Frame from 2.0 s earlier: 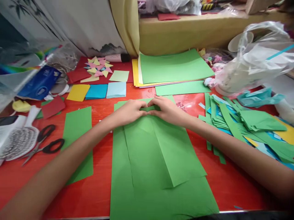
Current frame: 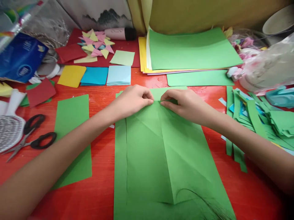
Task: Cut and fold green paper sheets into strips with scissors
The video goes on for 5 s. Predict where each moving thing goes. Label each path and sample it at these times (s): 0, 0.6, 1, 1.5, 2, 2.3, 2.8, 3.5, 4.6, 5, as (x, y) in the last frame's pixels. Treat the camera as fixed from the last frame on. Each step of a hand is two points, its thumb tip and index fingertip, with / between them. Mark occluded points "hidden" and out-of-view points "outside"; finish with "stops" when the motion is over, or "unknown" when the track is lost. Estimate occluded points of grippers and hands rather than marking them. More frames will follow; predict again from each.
creased green paper sheet: (164, 147) (163, 132) (163, 133) (167, 136) (167, 136) (160, 125) stops
left hand: (153, 101)/(152, 104) (141, 95)/(139, 96) (135, 97)/(133, 97) (135, 100)/(132, 99) (136, 102)/(133, 100) (136, 92)/(135, 85) (136, 97)/(135, 84) (138, 103)/(139, 87) (141, 96)/(135, 86) (136, 103)/(127, 109)
right hand: (163, 103)/(160, 104) (158, 105)/(154, 90) (159, 104)/(154, 91) (159, 104)/(154, 91) (159, 104)/(154, 91) (163, 98)/(160, 77) (158, 103)/(157, 88) (158, 104)/(157, 88) (154, 108)/(156, 87) (153, 108)/(157, 87)

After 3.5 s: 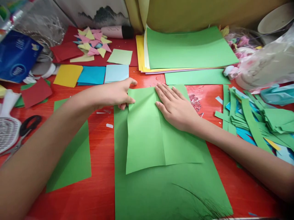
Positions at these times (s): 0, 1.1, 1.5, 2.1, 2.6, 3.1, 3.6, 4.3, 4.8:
creased green paper sheet: (161, 125) (160, 123) (160, 123) (161, 123) (162, 124) (163, 124) (164, 125) (164, 125) (159, 117)
left hand: (137, 103)/(137, 86) (139, 96)/(133, 85) (135, 103)/(125, 109) (135, 103)/(118, 106) (135, 105)/(115, 104) (136, 106)/(115, 105) (136, 107)/(116, 103) (136, 108)/(116, 104) (135, 99)/(124, 103)
right hand: (156, 103)/(155, 88) (152, 107)/(154, 87) (152, 107)/(155, 86) (151, 107)/(154, 86) (152, 106)/(154, 87) (152, 107)/(154, 86) (155, 103)/(154, 87) (156, 103)/(154, 86) (158, 99)/(155, 80)

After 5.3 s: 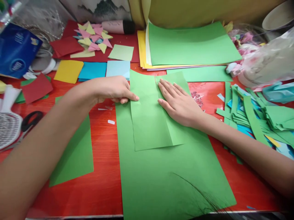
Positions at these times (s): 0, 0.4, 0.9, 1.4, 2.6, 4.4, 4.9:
creased green paper sheet: (162, 110) (162, 111) (162, 110) (163, 111) (156, 107) (160, 84) (157, 91)
left hand: (139, 101)/(122, 102) (138, 102)/(122, 101) (138, 103)/(120, 101) (137, 104)/(119, 102) (136, 107)/(116, 107) (137, 90)/(121, 94) (138, 100)/(118, 101)

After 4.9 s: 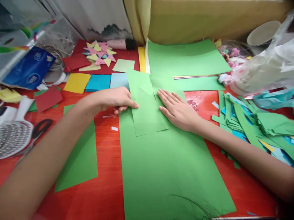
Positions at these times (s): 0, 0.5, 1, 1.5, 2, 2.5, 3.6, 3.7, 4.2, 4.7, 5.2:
creased green paper sheet: (156, 100) (156, 101) (156, 102) (154, 99) (155, 98) (156, 100) (156, 102) (156, 103) (157, 103) (157, 103) (165, 99)
left hand: (139, 108)/(121, 110) (139, 112)/(120, 111) (140, 114)/(121, 111) (139, 111)/(122, 109) (141, 115)/(121, 118) (142, 118)/(120, 116) (139, 119)/(120, 117) (139, 119)/(120, 117) (138, 120)/(117, 117) (136, 122)/(118, 122) (136, 123)/(121, 125)

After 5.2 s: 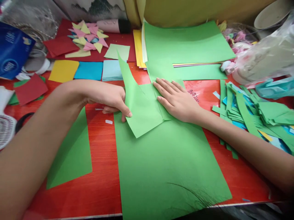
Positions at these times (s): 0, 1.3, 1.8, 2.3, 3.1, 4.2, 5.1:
creased green paper sheet: (163, 89) (174, 95) (177, 91) (176, 91) (185, 100) (186, 104) hidden
torn green paper half: (140, 104) (163, 106) (164, 110) (164, 109) hidden hidden hidden
wide green paper strip: (71, 139) (71, 139) (71, 139) (101, 126) (167, 96) (170, 105) (178, 40)
left hand: (132, 115)/(115, 118) (145, 88)/(144, 89) (153, 102)/(158, 94) unknown
right hand: (157, 98)/(152, 84) (183, 97)/(200, 106) (178, 81)/(183, 83) (187, 80)/(186, 82) (181, 82)/(176, 79) (184, 75)/(179, 72) (192, 62)/(190, 50)

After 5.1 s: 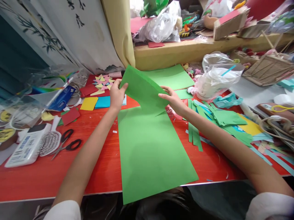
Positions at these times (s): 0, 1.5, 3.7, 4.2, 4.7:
wide green paper strip: (145, 90) (142, 102) (79, 137) stops
right hand: (158, 95)/(159, 88) (157, 102)/(156, 100) unknown

